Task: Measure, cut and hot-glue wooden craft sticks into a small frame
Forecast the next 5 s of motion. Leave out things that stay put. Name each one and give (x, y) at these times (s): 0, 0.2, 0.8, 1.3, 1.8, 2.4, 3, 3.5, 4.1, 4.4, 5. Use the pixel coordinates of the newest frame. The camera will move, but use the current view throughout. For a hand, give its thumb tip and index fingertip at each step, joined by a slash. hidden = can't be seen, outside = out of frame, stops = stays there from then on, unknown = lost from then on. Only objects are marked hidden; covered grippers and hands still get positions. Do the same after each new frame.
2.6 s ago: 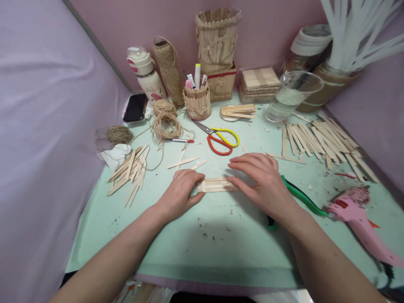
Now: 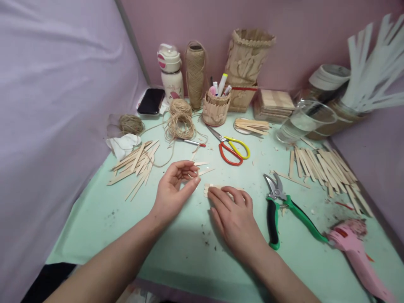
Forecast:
craft stick panel: (209, 190) (210, 191) (209, 191) (223, 188) stops
short wooden stick piece: hidden hidden hidden (239, 208) (254, 216) (252, 221) (245, 203) (245, 208) (249, 215) stops
pink hot glue gun: (352, 246) (352, 246) (352, 246) (352, 246) (352, 246) (352, 246) (354, 243) (345, 250) (326, 263) stops
left hand: (200, 177)/(193, 165) (198, 177)/(191, 165) (200, 178)/(192, 166) (242, 207)/(242, 200) (254, 207)/(254, 207) (259, 226)/(258, 222) (247, 206)/(248, 199) (248, 219)/(248, 203) (250, 231)/(251, 208) stops
right hand: (212, 206)/(206, 193) (212, 205)/(206, 193) (217, 205)/(209, 193) (249, 215)/(244, 211) (267, 220)/(263, 221) (257, 223)/(256, 223) (340, 249)/(354, 249) unknown

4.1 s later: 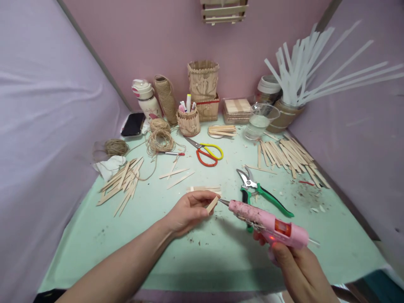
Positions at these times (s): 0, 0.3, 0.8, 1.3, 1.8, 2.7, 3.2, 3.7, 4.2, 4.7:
pink hot glue gun: (270, 227) (271, 228) (269, 226) (267, 228) (268, 231) (270, 234) (328, 214) (319, 218) stops
left hand: (211, 215)/(217, 198) (211, 215)/(217, 198) (212, 215)/(217, 198) (212, 214)/(217, 197) (212, 214)/(217, 197) (212, 212)/(216, 196) (215, 207)/(215, 192) (211, 193)/(214, 192) (215, 189)/(215, 192) (216, 189)/(216, 190)
right hand: (272, 237)/(256, 234) (272, 238)/(256, 236) (270, 239)/(255, 235) (270, 243)/(253, 234) (268, 245)/(254, 234) (275, 252)/(259, 231) (328, 219)/(325, 213) (316, 227)/(335, 213) (298, 220)/(301, 200) (296, 223)/(298, 205)

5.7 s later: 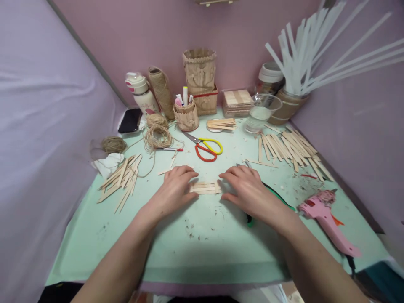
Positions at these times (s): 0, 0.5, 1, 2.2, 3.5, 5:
craft stick panel: (205, 188) (213, 190) (213, 191) (212, 191) (211, 191) (208, 188)
left hand: (195, 192)/(199, 177) (208, 193)/(209, 185) (208, 192)/(209, 185) (208, 192)/(209, 185) (209, 191)/(209, 185) (206, 192)/(207, 174)
right hand: (225, 192)/(220, 180) (220, 191)/(215, 181) (218, 191)/(215, 184) (217, 188)/(214, 181) (217, 188)/(213, 186) (217, 192)/(210, 184)

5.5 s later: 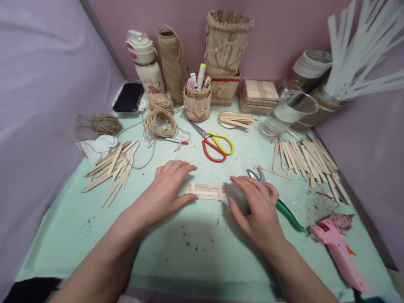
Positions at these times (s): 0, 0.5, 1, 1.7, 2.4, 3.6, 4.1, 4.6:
craft stick panel: (206, 192) (204, 193) (207, 192) (209, 194) (209, 191) (212, 183) (209, 195) (209, 195)
left hand: (197, 194)/(198, 170) (191, 196)/(192, 190) (192, 194)/(195, 191) (191, 192)/(193, 197) (196, 192)/(193, 196) (196, 179)/(197, 180) (193, 202)/(199, 184) (194, 199)/(198, 191)
right hand: (233, 195)/(231, 180) (224, 196)/(221, 186) (224, 195)/(222, 192) (224, 193)/(225, 199) (222, 194)/(223, 193) (227, 184)/(228, 187) (219, 210)/(222, 194) (226, 199)/(223, 192)

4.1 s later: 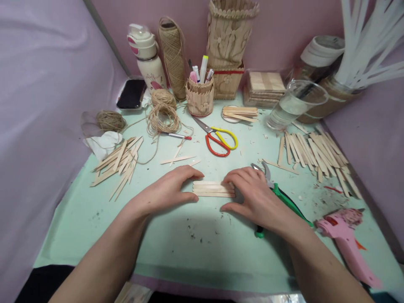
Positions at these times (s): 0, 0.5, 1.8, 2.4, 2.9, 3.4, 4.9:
craft stick panel: (213, 189) (213, 189) (214, 180) (215, 182) (214, 185) (213, 189) (199, 188)
thin wooden craft stick: (177, 159) (177, 159) (177, 159) (177, 159) (177, 159) (182, 159) (195, 167)
left hand: (197, 196)/(202, 179) (198, 193)/(202, 186) (201, 178)/(200, 183) (201, 181)/(200, 185) (204, 191)/(199, 187) (177, 159)/(179, 159) (194, 172)/(196, 177)
right hand: (223, 204)/(226, 188) (230, 193)/(227, 187) (229, 179)/(228, 182) (227, 180)/(230, 186) (224, 187)/(227, 185) (223, 197)/(221, 184) (204, 176)/(200, 173)

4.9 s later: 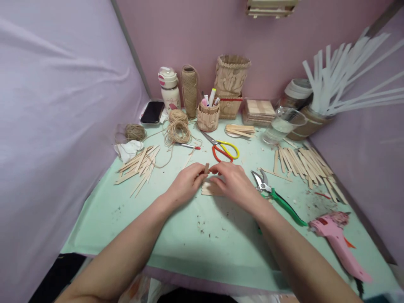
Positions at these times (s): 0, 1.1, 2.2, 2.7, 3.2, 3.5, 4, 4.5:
left hand: (206, 173)/(207, 178) (189, 173)/(193, 177) (192, 172)/(194, 172) (198, 179)/(201, 180) stops
right hand: (214, 176)/(210, 174) (208, 179)/(209, 185) (207, 179)/(208, 184) (207, 179)/(208, 184) (206, 179)/(208, 185) (206, 178)/(207, 184) (205, 179)/(204, 182) (205, 179)/(204, 182)

